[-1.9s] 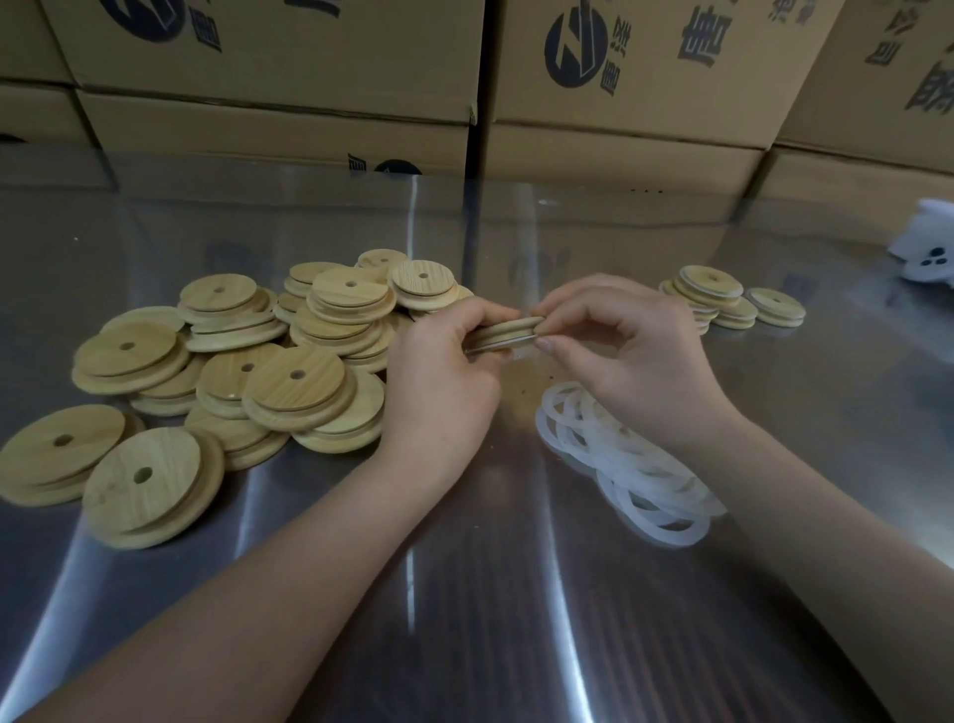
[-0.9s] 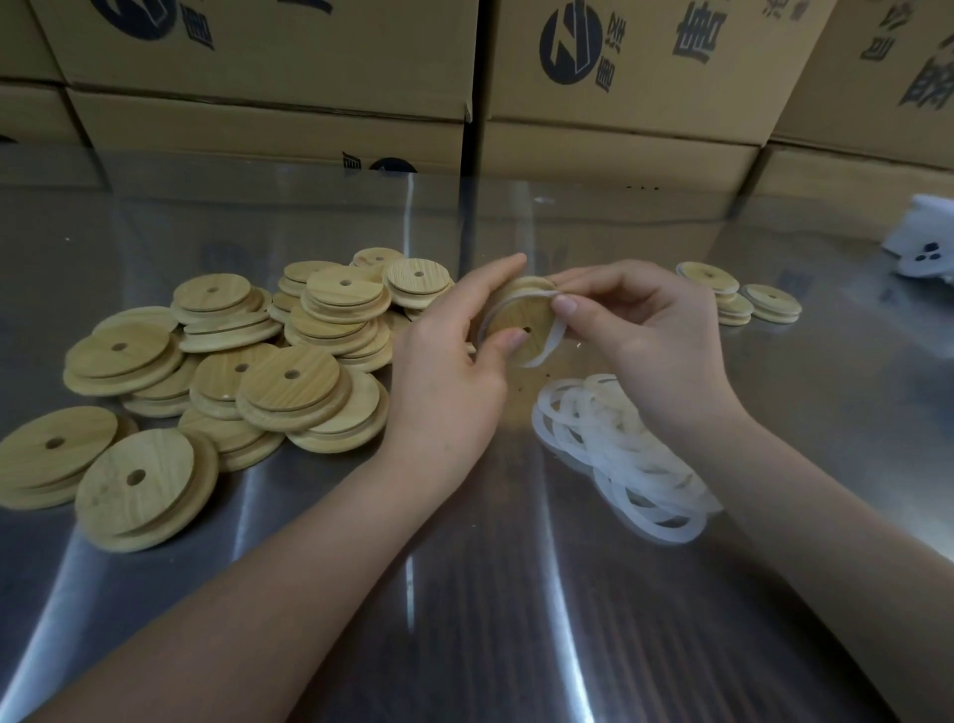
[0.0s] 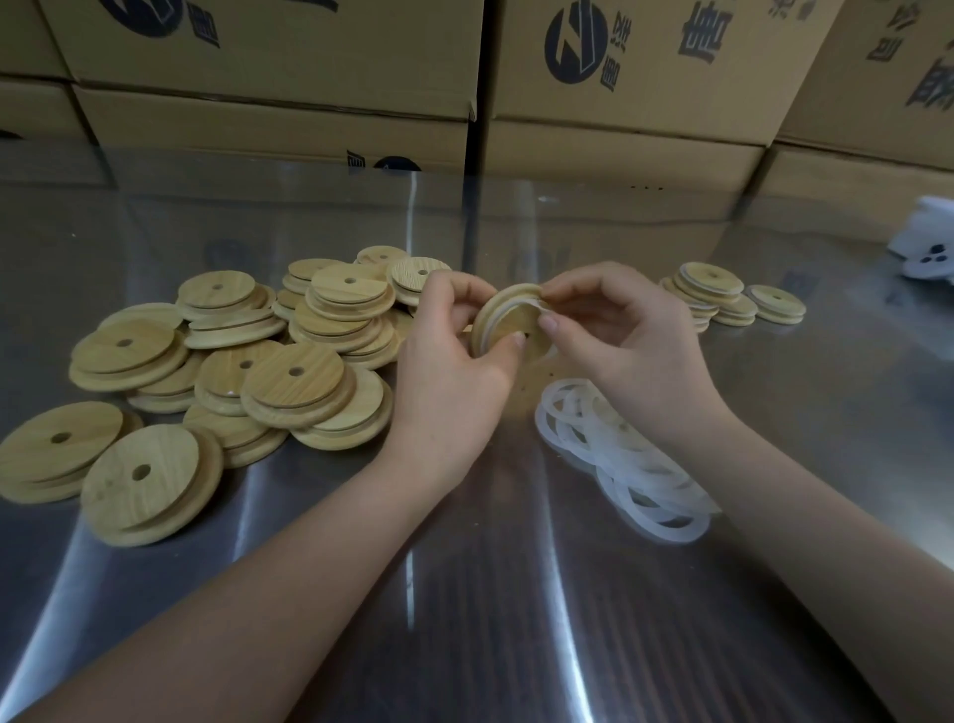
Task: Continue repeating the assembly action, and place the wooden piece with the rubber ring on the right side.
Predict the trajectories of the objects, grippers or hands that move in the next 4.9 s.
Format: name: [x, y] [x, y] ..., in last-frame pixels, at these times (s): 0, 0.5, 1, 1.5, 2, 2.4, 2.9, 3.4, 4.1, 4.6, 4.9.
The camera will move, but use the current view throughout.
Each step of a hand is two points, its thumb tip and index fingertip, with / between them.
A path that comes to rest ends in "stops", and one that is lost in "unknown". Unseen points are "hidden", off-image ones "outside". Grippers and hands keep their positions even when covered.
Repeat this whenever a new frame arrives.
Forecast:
round bamboo lid with hole: [513, 322] [514, 318] [510, 326] [506, 321] [503, 325] [506, 327] [519, 330] [520, 331] [629, 302] [658, 330] [660, 329]
translucent white rubber ring: [519, 326] [518, 324] [515, 331] [511, 325] [508, 331] [509, 333] [521, 333] [520, 331] [627, 307] [657, 334] [657, 334]
left hand: [527, 334]/[505, 301] [529, 329]/[536, 294] [526, 342]/[531, 311] [525, 334]/[507, 302] [520, 345]/[523, 311] [522, 344]/[527, 310] [528, 345]/[523, 301] [523, 326]/[507, 291] [510, 344]/[533, 340] [510, 346]/[539, 345] [510, 347]/[540, 346]
right hand: [544, 319]/[542, 299] [552, 307]/[550, 296] [548, 320]/[546, 317] [540, 315]/[536, 307] [548, 317]/[543, 314] [549, 320]/[545, 319] [561, 298]/[553, 288] [557, 312]/[538, 316] [657, 291]/[644, 281] [673, 310]/[667, 305] [632, 343]/[668, 308]

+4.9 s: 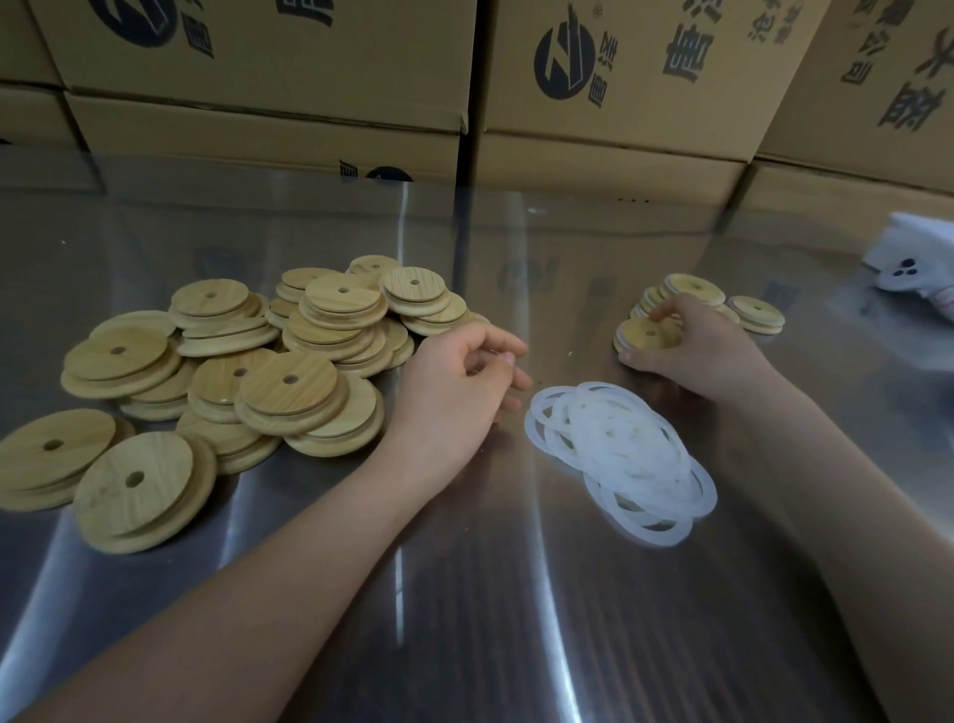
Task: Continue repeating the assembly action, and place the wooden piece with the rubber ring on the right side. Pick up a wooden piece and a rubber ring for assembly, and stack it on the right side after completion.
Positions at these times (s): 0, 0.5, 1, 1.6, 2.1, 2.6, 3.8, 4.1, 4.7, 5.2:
translucent white rubber ring: [642, 343] [649, 338] [645, 339] [641, 344] [662, 344] [662, 344] hidden hidden hidden hidden
round bamboo lid with hole: [343, 298] [343, 298] [343, 298] [343, 298] [344, 300] [382, 295] [488, 353] [491, 351] [518, 365] [523, 365]
translucent white rubber ring: hidden hidden hidden hidden hidden [575, 409] [553, 326] [570, 298] [525, 359] [523, 362]
left hand: [500, 356]/[529, 355] [506, 365]/[536, 364] [478, 356]/[501, 352] [406, 325]/[383, 276] [400, 316]/[382, 264] [424, 326]/[398, 238] [535, 393]/[500, 326] [532, 372]/[496, 322] [493, 296]/[526, 327] [520, 352]/[529, 316]
right hand: [618, 352]/[653, 318] [632, 346]/[656, 314] [632, 350]/[651, 317] [636, 320]/[637, 295] [547, 390]/[538, 385] [542, 399]/[543, 399] [573, 304]/[560, 286] [601, 272]/[599, 266] [544, 327]/[540, 330] [539, 328]/[539, 329]

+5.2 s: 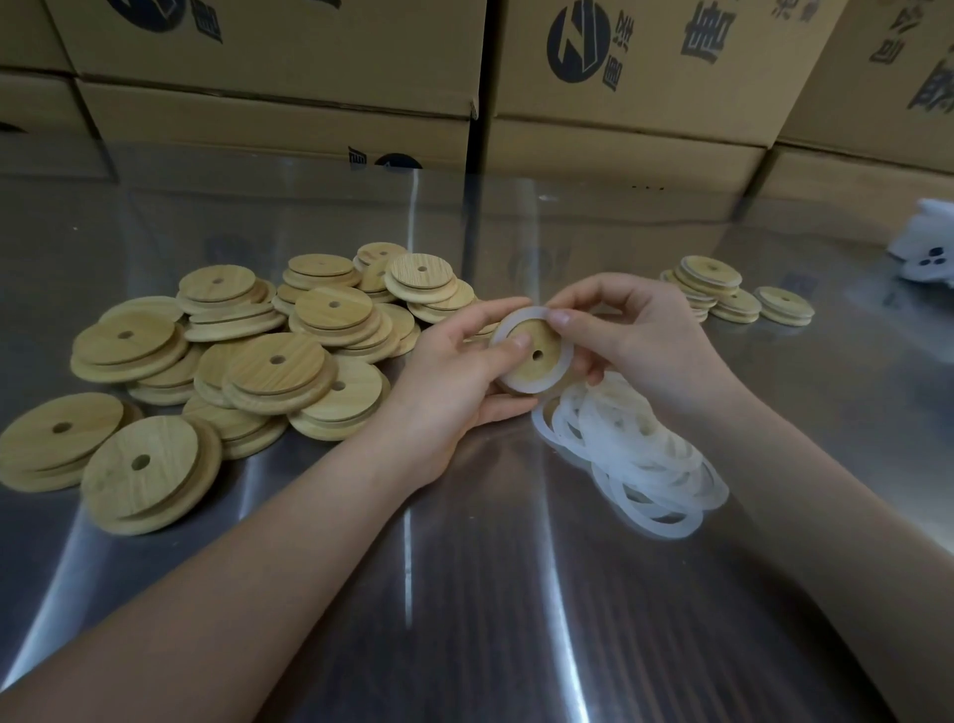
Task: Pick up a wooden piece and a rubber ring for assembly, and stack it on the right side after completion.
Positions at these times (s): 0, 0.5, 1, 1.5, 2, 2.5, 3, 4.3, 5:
round bamboo lid with hole: [531, 353] [531, 346] [525, 343] [527, 335] [529, 343] [512, 329] [508, 324] [503, 315] [501, 319]
translucent white rubber ring: [531, 350] [531, 343] [528, 343] [533, 342] [534, 349] [514, 332] [511, 329] stops
left hand: [528, 340]/[538, 303] [521, 317]/[527, 304] [517, 307]/[510, 313] [516, 315]/[503, 323] [537, 337]/[559, 298] [512, 325]/[526, 284] [498, 322]/[515, 287] [521, 325]/[529, 289] [512, 331]/[528, 298]

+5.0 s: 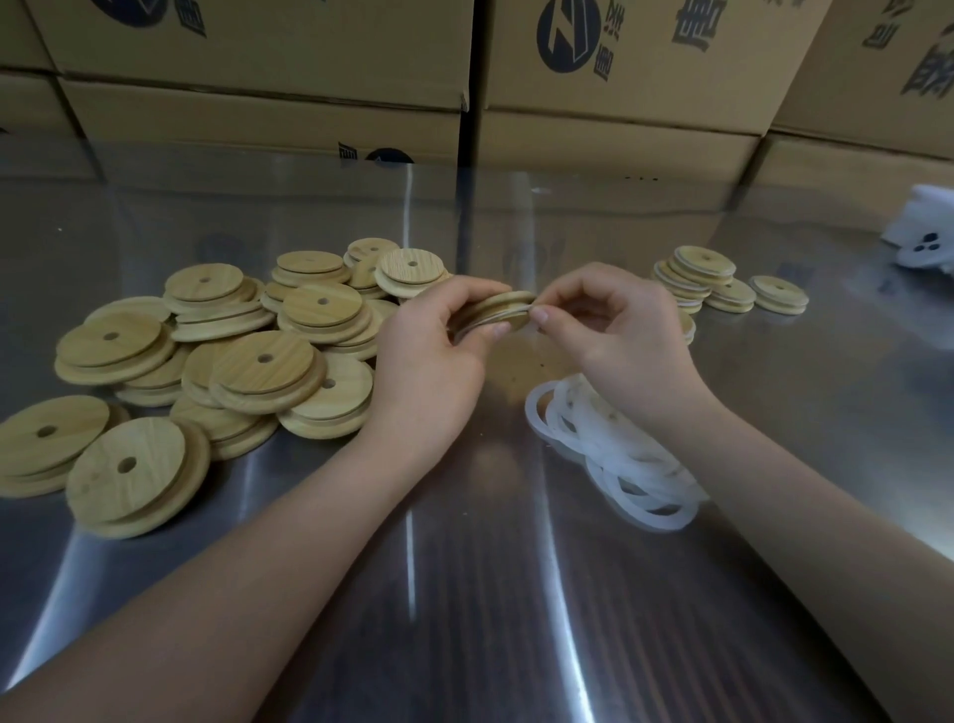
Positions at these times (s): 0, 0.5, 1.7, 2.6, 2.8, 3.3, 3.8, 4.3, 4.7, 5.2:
left hand: [503, 324]/[518, 291] [511, 314]/[506, 297] [500, 338]/[505, 319] [511, 330]/[514, 302] [500, 330]/[509, 307] [504, 334]/[510, 306] [515, 326]/[510, 291] [502, 329]/[518, 299] stops

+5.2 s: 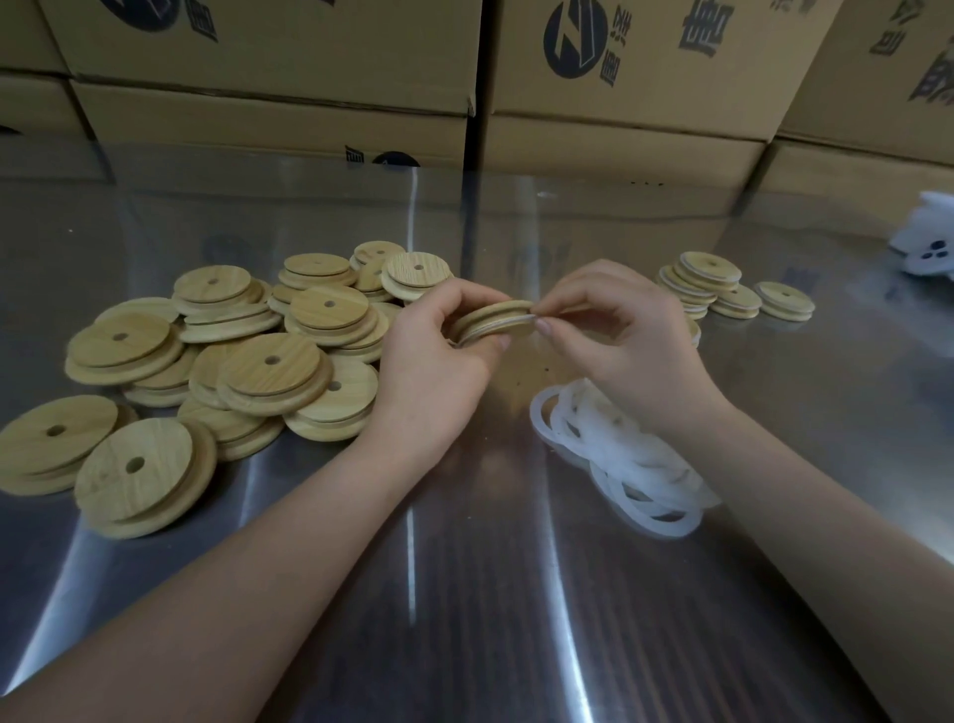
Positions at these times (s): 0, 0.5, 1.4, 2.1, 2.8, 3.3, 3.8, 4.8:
round bamboo lid with hole: [492, 322] [495, 322] [496, 323] [499, 334] [500, 335] [501, 338] [501, 342] [638, 280]
translucent white rubber ring: [496, 328] [500, 328] [499, 328] [501, 337] [502, 338] [503, 340] [502, 344] [636, 283]
right hand: [541, 322]/[537, 315] [547, 316]/[544, 318] [544, 317]/[541, 320] [542, 325]/[543, 324] [549, 319]/[550, 326] [547, 322]/[548, 327] [540, 324]/[542, 328] [661, 267]/[650, 259]

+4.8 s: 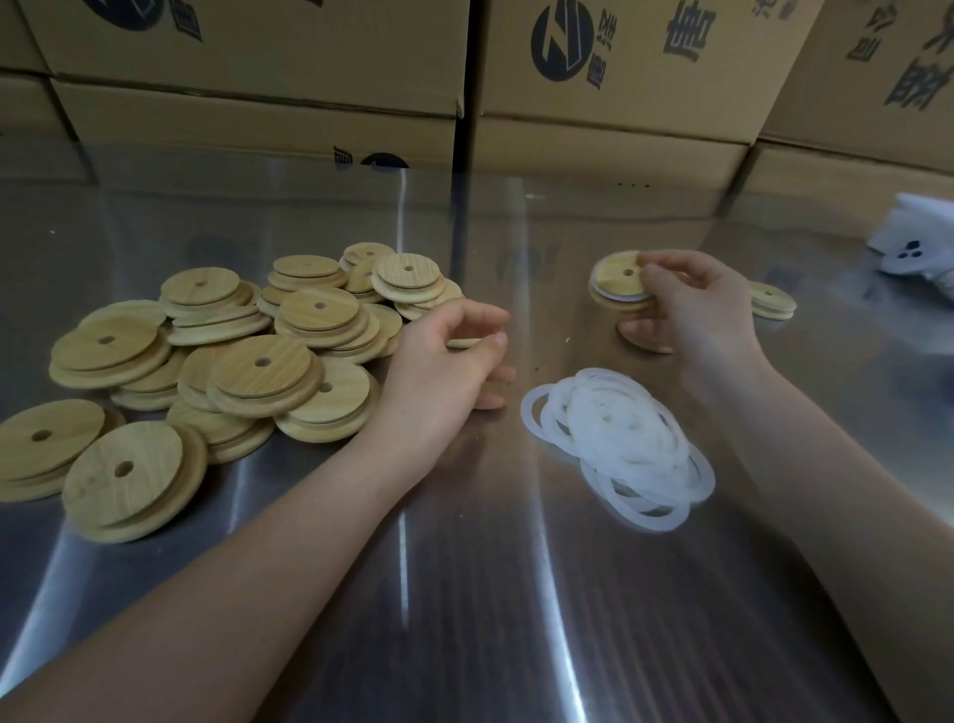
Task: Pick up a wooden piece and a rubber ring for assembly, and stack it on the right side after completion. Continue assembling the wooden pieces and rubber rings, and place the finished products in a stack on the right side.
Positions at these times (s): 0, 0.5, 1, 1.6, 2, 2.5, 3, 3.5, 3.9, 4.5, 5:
round bamboo lid with hole: [625, 280] [656, 306] [653, 310] [659, 304] [659, 304] [659, 304] hidden hidden hidden hidden hidden
translucent white rubber ring: [623, 283] [654, 311] [651, 314] [657, 312] [661, 310] hidden hidden hidden hidden hidden hidden
round bamboo lid with hole: [319, 313] [319, 313] [319, 313] [319, 313] [319, 314] [318, 314] [340, 290] [444, 302] [459, 311] [483, 341] [482, 343]
translucent white rubber ring: hidden hidden hidden hidden hidden [607, 388] [596, 354] [566, 331] [559, 327] [551, 322] [558, 312]
left hand: [497, 335]/[512, 318] [489, 342]/[519, 333] [498, 352]/[536, 351] [407, 307]/[391, 260] [368, 305]/[332, 272] [353, 307]/[330, 275] [380, 299]/[361, 247] [499, 328]/[441, 260] [524, 320]/[440, 291] [535, 344]/[490, 339] [500, 344]/[496, 318]
right hand: [647, 267]/[636, 260] [686, 298]/[667, 287] [678, 306]/[667, 302] [589, 329]/[564, 332] [598, 364]/[566, 379] [601, 354]/[585, 356] [596, 325]/[594, 319] [585, 302]/[574, 307] [577, 298]/[571, 302] [568, 295]/[566, 299] [577, 282]/[573, 286]

